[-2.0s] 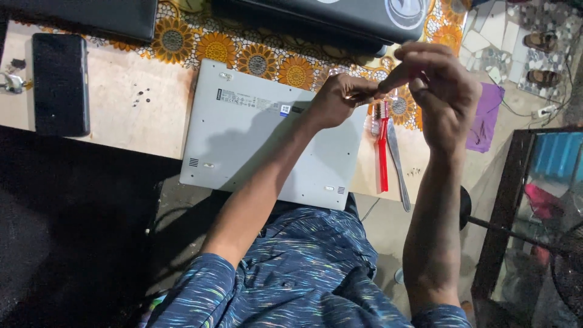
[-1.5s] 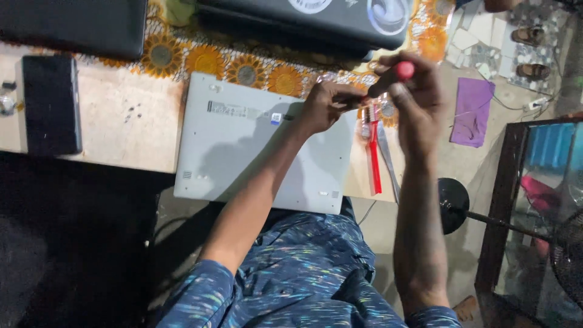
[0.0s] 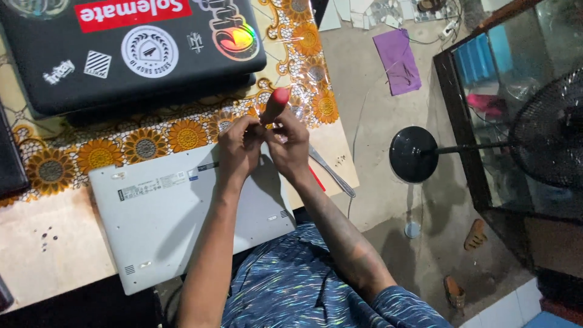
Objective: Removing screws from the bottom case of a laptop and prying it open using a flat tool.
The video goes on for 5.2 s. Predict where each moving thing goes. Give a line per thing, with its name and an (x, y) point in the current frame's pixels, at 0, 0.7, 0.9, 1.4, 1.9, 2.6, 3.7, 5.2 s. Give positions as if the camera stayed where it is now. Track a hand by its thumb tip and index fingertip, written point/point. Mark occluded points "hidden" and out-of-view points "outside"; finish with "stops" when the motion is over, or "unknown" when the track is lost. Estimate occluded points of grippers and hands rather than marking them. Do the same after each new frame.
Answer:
red-handled screwdriver: (274, 107) (289, 110) (281, 108) (292, 108) (327, 129) (276, 156) (222, 192) (198, 203)
left hand: (263, 131)/(261, 129) (261, 141)/(264, 124) (260, 139)/(255, 130) (258, 137)/(257, 136) (247, 129)/(250, 133) (74, 251)/(70, 250) (69, 249)/(69, 251) (179, 224)/(163, 220)
right hand: (260, 123)/(261, 122) (264, 124)/(265, 118) (261, 125)/(258, 117) (264, 126)/(269, 112) (291, 135)/(300, 125) (246, 172)/(251, 160) (196, 203)/(199, 204) (221, 191)/(214, 193)

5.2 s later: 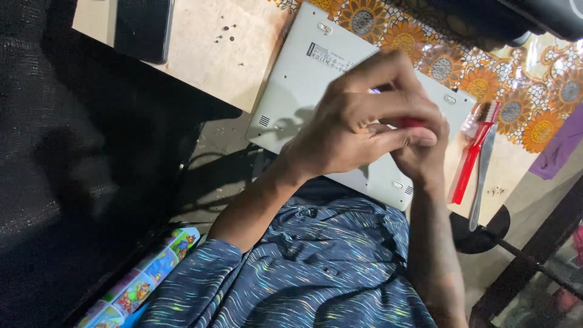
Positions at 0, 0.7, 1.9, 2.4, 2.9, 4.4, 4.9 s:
red-handled screwdriver: (408, 123) (412, 114) (369, 122) (415, 100) (414, 99) (458, 102) (443, 104)
left hand: (437, 136)/(442, 120) (424, 127)/(449, 106) (426, 134)/(446, 90) (447, 114)/(471, 73) (441, 115)/(472, 77) (261, 70)/(264, 57) (236, 72)/(239, 62)
right hand: (400, 126)/(391, 121) (389, 114)/(382, 116) (376, 119)/(383, 106) (389, 122)/(392, 119) (387, 123)/(391, 115) (388, 112)/(397, 100) (377, 115)/(387, 104)

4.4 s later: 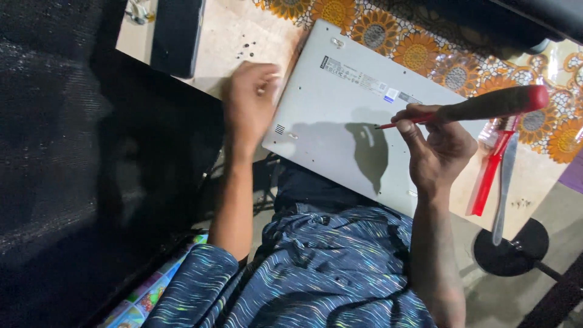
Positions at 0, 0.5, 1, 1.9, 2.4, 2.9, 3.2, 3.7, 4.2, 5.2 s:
red-handled screwdriver: (469, 109) (454, 112) (441, 111) (361, 128) (334, 120) (301, 113) (291, 124) (256, 157) (244, 165) (217, 147)
left hand: (278, 82)/(281, 71) (256, 85)/(259, 76) (255, 84)/(248, 72) (274, 145)/(265, 133) (271, 144)/(265, 134) (265, 144)/(265, 134) (266, 142)/(265, 134) (275, 148)/(264, 136) (277, 147)/(271, 137) (271, 150)/(265, 148)
right hand: (399, 120)/(407, 109) (388, 124)/(398, 113) (378, 126)/(385, 116) (314, 144)/(316, 136) (294, 142)/(296, 133) (266, 135)/(270, 132) (266, 138)/(274, 139) (262, 151)/(259, 149) (260, 149)/(259, 153) (225, 185)/(210, 142)

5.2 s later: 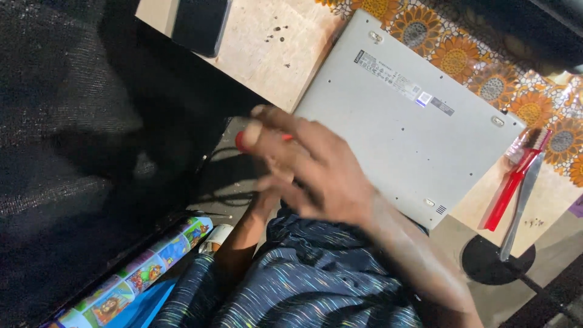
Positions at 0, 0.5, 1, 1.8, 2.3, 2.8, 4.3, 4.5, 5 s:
red-handled screwdriver: (255, 140) hidden hidden (292, 129) (254, 150) (266, 153) (306, 123) (301, 134) (286, 138)
left hand: (289, 143)/(283, 140) (286, 137)/(281, 132) (293, 140)/(290, 133) (288, 139)/(296, 139) (297, 142)/(294, 139) (298, 146)/(292, 140) (297, 141)/(293, 132) (296, 143)/(296, 136) (295, 143)/(293, 137)
right hand: (257, 182)/(250, 135) (256, 182)/(242, 179) (254, 182)/(246, 164) (286, 141)/(289, 135) (281, 144)/(281, 138) (287, 149)/(281, 139) (280, 140)/(287, 133) (287, 133)/(289, 133) (288, 137)/(285, 141)

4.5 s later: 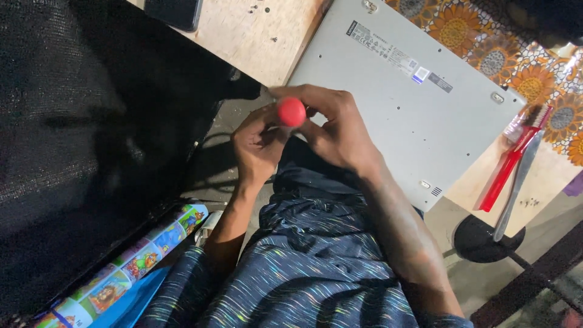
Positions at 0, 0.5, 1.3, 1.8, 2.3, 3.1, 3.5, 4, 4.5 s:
red-handled screwdriver: (291, 113) (274, 117) (314, 90) (317, 87) (443, 88) (544, 196) outside outside outside
left hand: (286, 124)/(286, 116) (286, 124)/(283, 118) (290, 122)/(286, 114) (291, 119)/(287, 115) (262, 48)/(266, 41) (260, 36)/(267, 21) (261, 82)/(270, 69) (376, 179)/(383, 164) (412, 208)/(431, 191)
right hand: (275, 112)/(277, 112) (277, 117)/(273, 121) (289, 109)/(289, 109) (291, 107)/(289, 106) (376, 107)/(382, 104) (479, 190)/(494, 182) (569, 205)/(565, 195) outside unknown

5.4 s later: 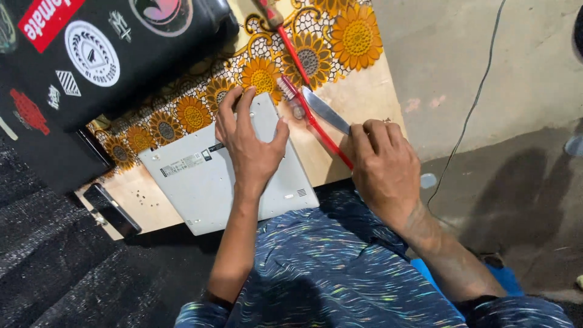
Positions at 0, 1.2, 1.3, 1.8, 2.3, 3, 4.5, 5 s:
metal butter knife: (330, 115) (328, 142) (331, 152) (336, 211) stops
left hand: (284, 125)/(255, 91) (279, 137)/(249, 97) (277, 137)/(250, 97) (303, 160)/(273, 109) (305, 181)/(297, 130) (303, 181)/(294, 131) (304, 185)/(297, 136) (303, 186)/(297, 136)
right hand: (354, 141)/(354, 131) (345, 169)/(344, 157) (345, 185)/(341, 174) (360, 240)/(351, 219) (355, 243)/(350, 218) (355, 246)/(347, 218) (356, 240)/(349, 217) (353, 246)/(347, 216)

